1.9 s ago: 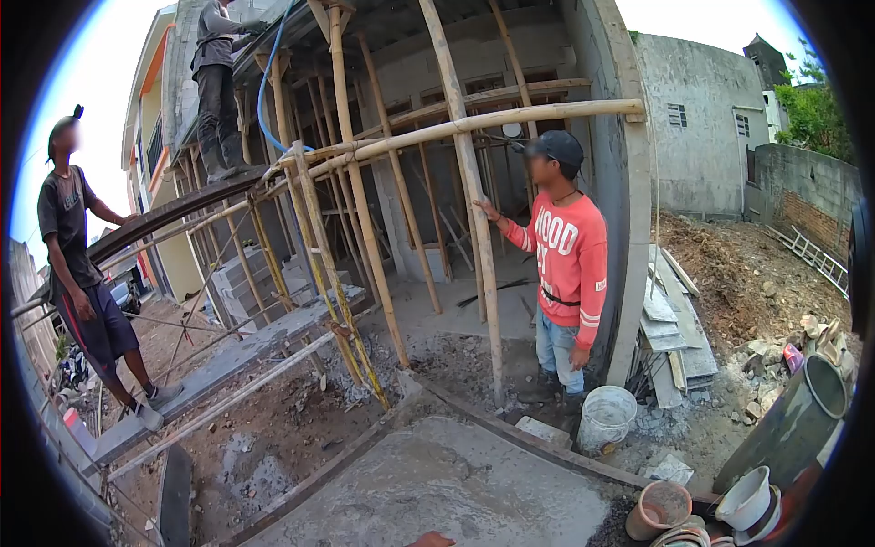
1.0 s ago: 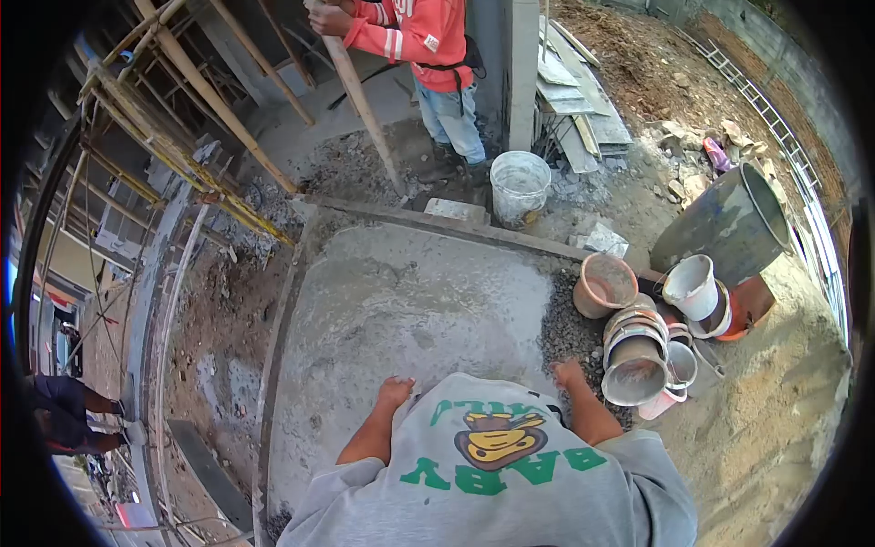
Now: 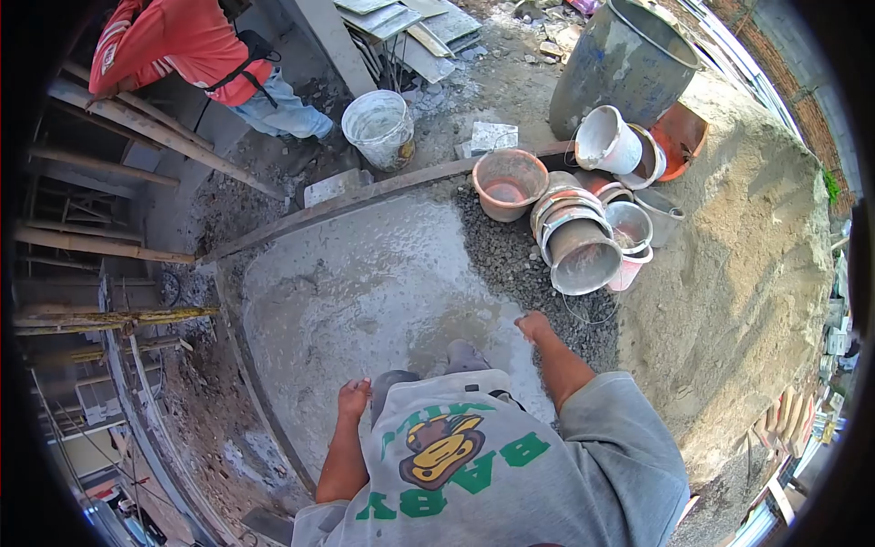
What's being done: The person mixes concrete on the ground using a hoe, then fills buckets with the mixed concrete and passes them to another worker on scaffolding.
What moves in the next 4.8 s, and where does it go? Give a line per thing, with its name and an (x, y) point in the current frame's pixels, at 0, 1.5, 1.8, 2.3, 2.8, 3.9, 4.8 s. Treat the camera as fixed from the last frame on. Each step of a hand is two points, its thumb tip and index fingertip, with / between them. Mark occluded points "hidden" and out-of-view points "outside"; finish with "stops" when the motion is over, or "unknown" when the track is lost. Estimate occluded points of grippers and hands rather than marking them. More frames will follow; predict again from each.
cement-stained orange bucket: (509, 185) (375, 315) (318, 383) (294, 418) (296, 413) (299, 410) (301, 407)
left hand: (367, 381)/(368, 385) (350, 346)/(354, 344) (309, 378)/(318, 377) (272, 427)/(277, 427) (273, 423)/(280, 423) (276, 417)/(283, 420) (274, 412)/(278, 411)
right hand: (516, 321)/(525, 329) (360, 324)/(360, 329) (322, 393)/(323, 388) (373, 368)/(379, 362) (423, 397)/(432, 394) (441, 401)/(444, 399) (440, 386)/(445, 385)

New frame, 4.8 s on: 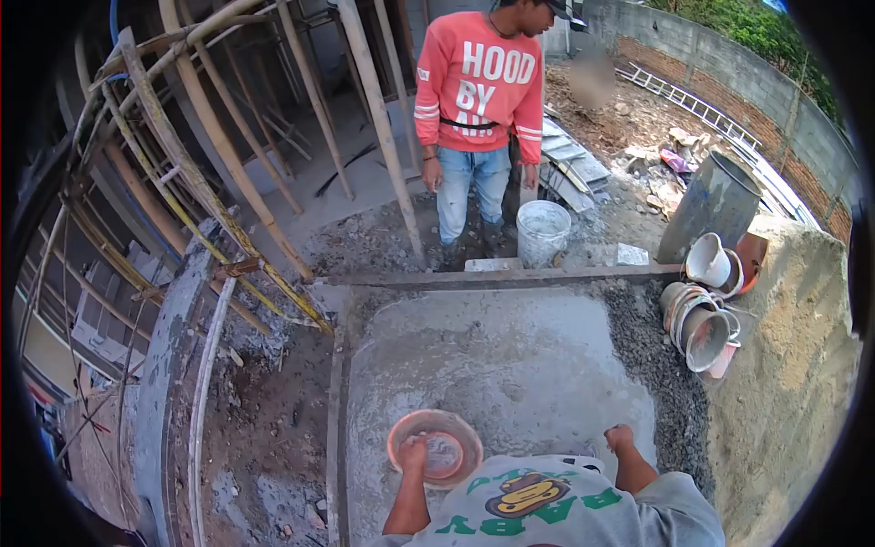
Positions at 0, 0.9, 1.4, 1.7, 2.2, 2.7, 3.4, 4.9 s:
cement-stained orange bucket: (435, 449) (424, 433) (433, 438) (438, 440) (456, 443) (449, 440) (460, 436) (542, 378)
right hand: (607, 434)/(607, 436) (586, 409)/(588, 412) unknown

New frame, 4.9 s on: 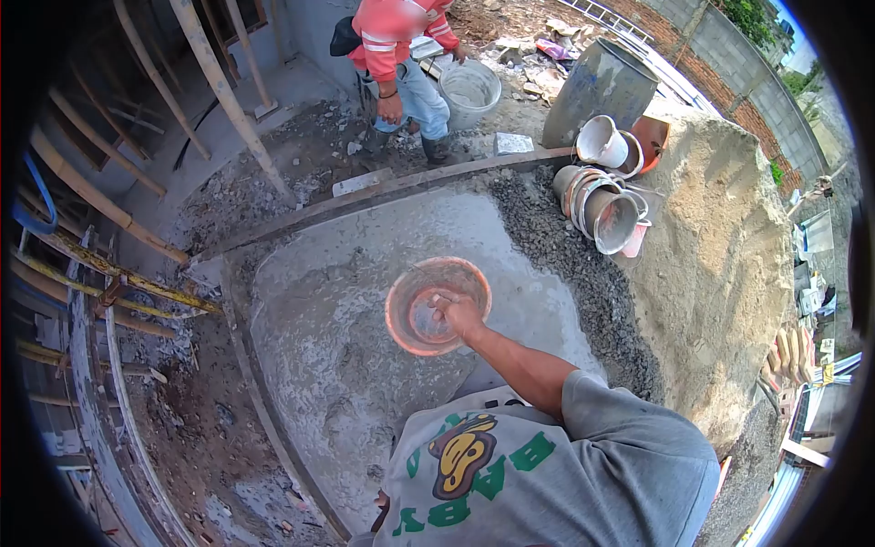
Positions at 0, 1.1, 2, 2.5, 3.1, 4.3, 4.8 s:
cement-stained orange bucket: (437, 305) hidden (427, 292) (359, 255) (380, 365) outside hidden

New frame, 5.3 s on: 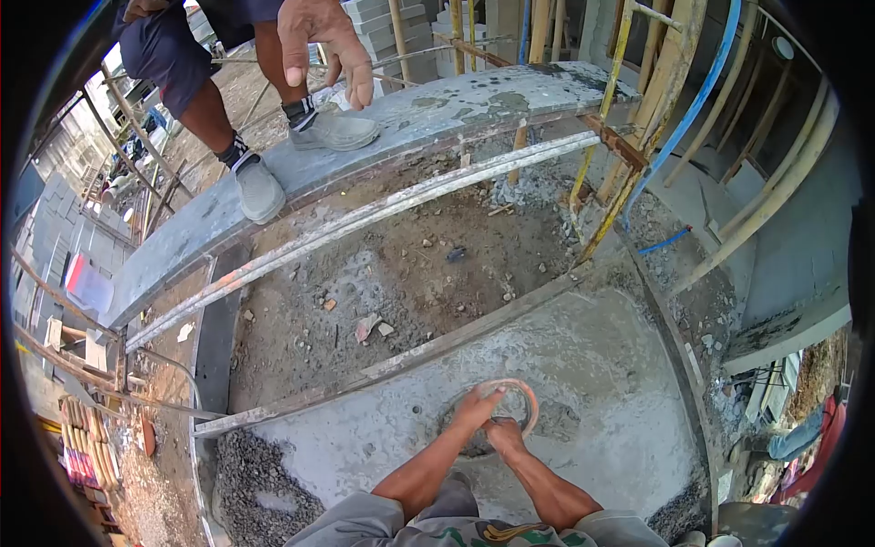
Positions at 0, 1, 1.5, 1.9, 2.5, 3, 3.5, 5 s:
cement-stained orange bucket: (495, 414) (474, 116) hidden hidden hidden hidden hidden hidden
gray cement-coated bucket: outside outside outside outside outside (698, 409) (662, 394) (290, 205)
left hand: (492, 388)/(487, 387) (389, 433)/(390, 430) (505, 406)/(497, 405) (667, 455)/(661, 453) (675, 522)/(665, 512) (689, 418)/(690, 436) (647, 404)/(642, 414) outside

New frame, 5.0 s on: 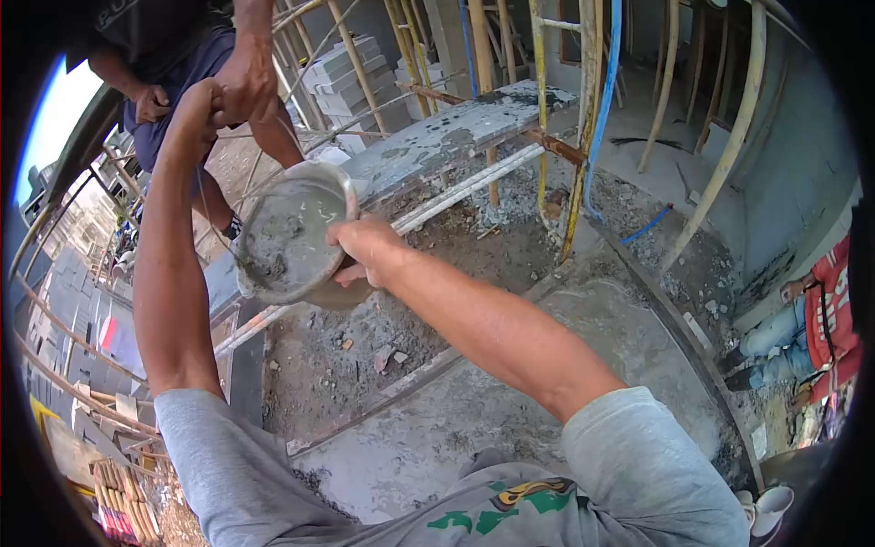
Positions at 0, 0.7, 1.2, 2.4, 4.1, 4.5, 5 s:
orange bucket with whitish rim: hidden (740, 532) (733, 534) (593, 345) (477, 187) hidden hidden
left hand: (220, 87)/(217, 99) (664, 479)/(660, 473) (744, 525)/(749, 519) (571, 382)/(570, 394) (452, 200)/(442, 196) (679, 470)/(676, 469) (723, 512)/(720, 512)
right hand: (331, 236)/(338, 233) outside outside (602, 370)/(613, 345) (559, 298)/(559, 287) outside outside

